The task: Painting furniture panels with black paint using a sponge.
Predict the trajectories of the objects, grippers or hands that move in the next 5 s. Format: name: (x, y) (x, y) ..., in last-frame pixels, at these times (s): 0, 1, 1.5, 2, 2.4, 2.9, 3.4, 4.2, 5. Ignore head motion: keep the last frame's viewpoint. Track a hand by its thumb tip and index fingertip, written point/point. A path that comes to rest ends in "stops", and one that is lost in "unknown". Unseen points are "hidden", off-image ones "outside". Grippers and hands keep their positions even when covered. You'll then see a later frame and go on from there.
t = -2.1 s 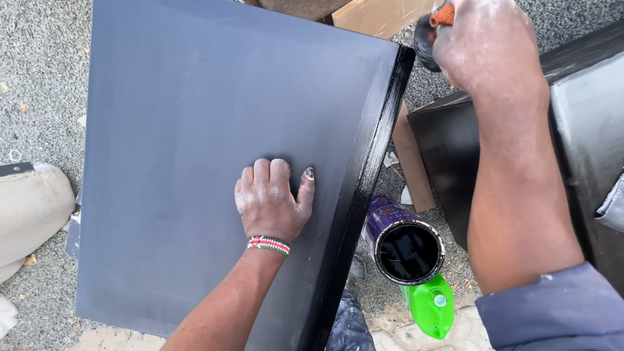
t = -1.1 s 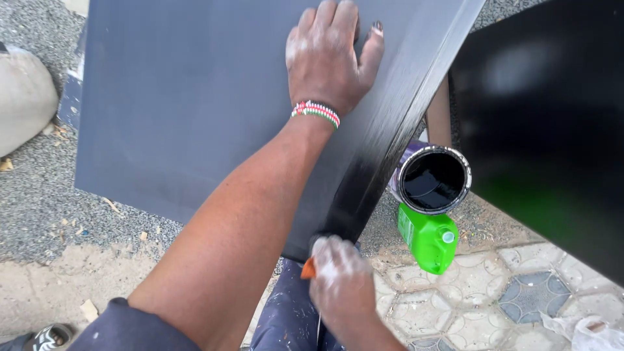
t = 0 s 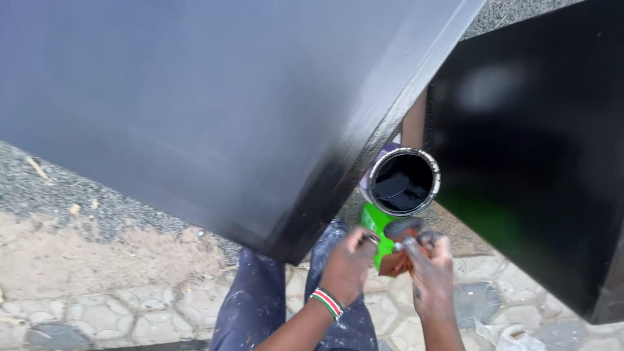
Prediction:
orange sponge soaked in black paint: (401, 244) (393, 176) (394, 197) (398, 196) (447, 179) (381, 122) outside (345, 164) (273, 270)
left hand: (373, 244)/(376, 246) (372, 213)/(362, 201) (363, 202)/(365, 195) (363, 202)/(365, 196) (415, 247)/(428, 240) (293, 18)/(270, 90) outside/(267, 83) outside/(270, 67) outside/(278, 69)
right hand: (413, 238)/(417, 237) (393, 174)/(394, 171) (396, 193)/(391, 186) (395, 183)/(396, 185) (457, 161)/(434, 158) (374, 118)/(381, 135) outside (354, 179)/(338, 159) (290, 256)/(280, 247)

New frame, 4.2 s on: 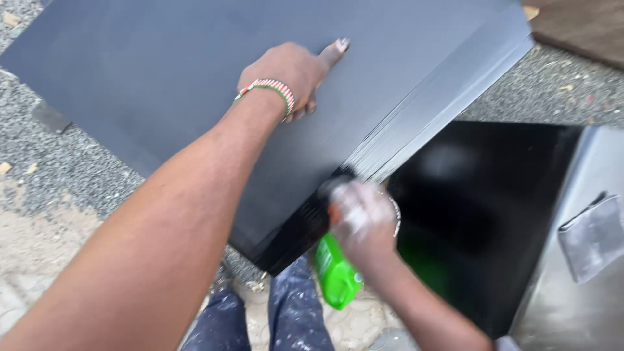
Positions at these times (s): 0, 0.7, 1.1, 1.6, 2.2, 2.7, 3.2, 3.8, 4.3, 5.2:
orange sponge soaked in black paint: (337, 195) (252, 275) (429, 100) (332, 175) (373, 245) (360, 212) (357, 215) (362, 211) (363, 224) (354, 231)
left hand: (345, 39)/(304, 103) (346, 41)/(308, 106) (352, 41)/(308, 108) (344, 45)/(305, 110) (362, 246)/(350, 257) (346, 260)/(334, 241) (340, 249)/(331, 232) (340, 244)/(332, 224) (342, 245)/(334, 226) (334, 234)/(333, 226)
right hand: (341, 210)/(334, 190) (269, 265)/(263, 255) (446, 90)/(452, 85) (331, 185)/(337, 174) (365, 243)/(372, 238) (361, 214)/(364, 206) (362, 214)/(362, 213) (361, 214)/(363, 209) (365, 218)/(363, 216) (358, 222)/(356, 226)

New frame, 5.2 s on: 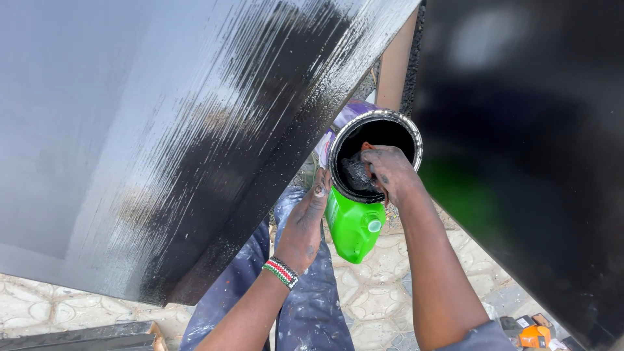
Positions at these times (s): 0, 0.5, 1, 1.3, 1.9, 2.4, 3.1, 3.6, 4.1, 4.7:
orange sponge soaked in black paint: (359, 172) (376, 178) (442, 19) outside outside outside (221, 104) (59, 275) hidden hidden
left hand: (320, 190)/(324, 172) (334, 197)/(330, 173) (112, 153)/(197, 189) unknown
right hand: (363, 159)/(361, 164) (378, 154)/(376, 164) outside outside outside outside (264, 119)/(233, 76) (116, 238)/(107, 224) unknown

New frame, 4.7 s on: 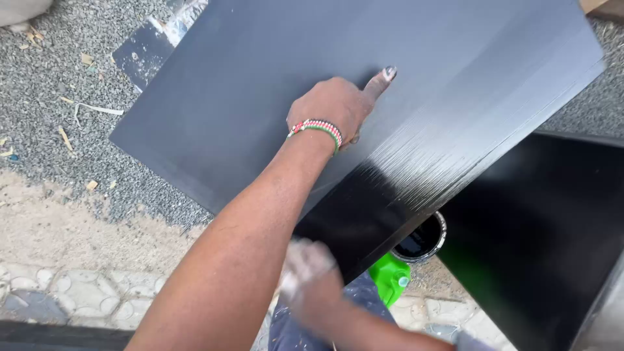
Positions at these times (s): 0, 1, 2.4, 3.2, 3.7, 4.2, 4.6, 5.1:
orange sponge soaked in black paint: hidden (245, 330) (405, 232) (404, 245) (401, 243) (405, 245) (398, 257) (395, 263)
left hand: (390, 72)/(349, 137) (382, 74)/(349, 129) (380, 257)/(374, 242) (377, 257)/(373, 247) (380, 262)/(374, 242) (379, 264)/(374, 244) (376, 262)/(374, 244) (372, 266)/(376, 254)
right hand: (282, 277)/(274, 256) (249, 332)/(249, 300) (410, 224)/(408, 225) (411, 235)/(406, 237) (401, 232)/(401, 239) (405, 243)/(409, 238) (398, 256)/(395, 255) (402, 259)/(398, 256)

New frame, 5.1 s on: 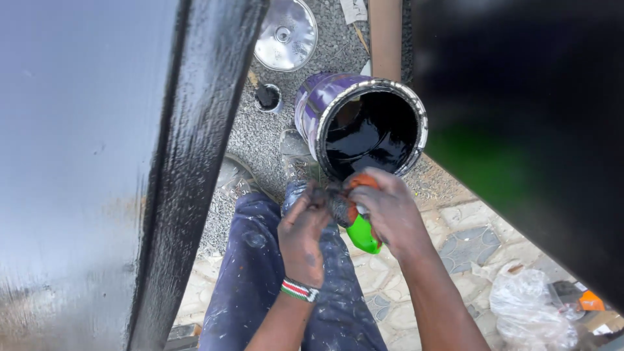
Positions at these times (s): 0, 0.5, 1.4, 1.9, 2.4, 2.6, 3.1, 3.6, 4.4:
orange sponge soaked in black paint: (349, 200) (418, 206) (405, 188) (400, 211) (399, 219) (404, 173) (359, 123) (353, 117) (353, 166)
left hand: (314, 215)/(320, 193) (415, 203)/(432, 197) (401, 187)/(411, 198) (410, 196)/(420, 209) (407, 229)/(396, 266) (397, 239)/(384, 257) (293, 156)/(302, 175) (300, 157)/(306, 175) (299, 154)/(308, 169)
right hand: (357, 190)/(352, 186) (429, 209)/(442, 195) (415, 229)/(416, 252) (406, 258)/(396, 255) (415, 212)/(397, 218) (418, 180)/(407, 182) (355, 134)/(366, 117) (353, 120)/(356, 112) (357, 150)/(347, 152)

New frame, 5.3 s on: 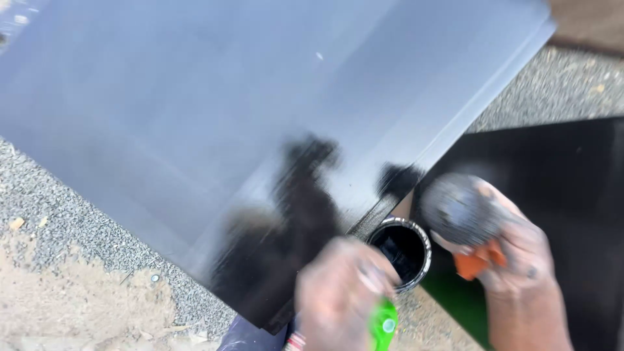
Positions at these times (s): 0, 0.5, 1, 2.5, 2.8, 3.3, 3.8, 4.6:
orange sponge soaked in black paint: (462, 220) (345, 65) outside outside (184, 242) outside outside (377, 246)
left hand: (373, 263)/(376, 266) (256, 14)/(227, 74) outside/(214, 64) outside/(213, 56) outside/(217, 63) outside/(216, 65) outside/(219, 79) (366, 300)/(356, 280)
right hand: (494, 207)/(455, 189) (307, 104)/(316, 105) outside outside (238, 188)/(243, 178) outside outside (379, 248)/(380, 242)

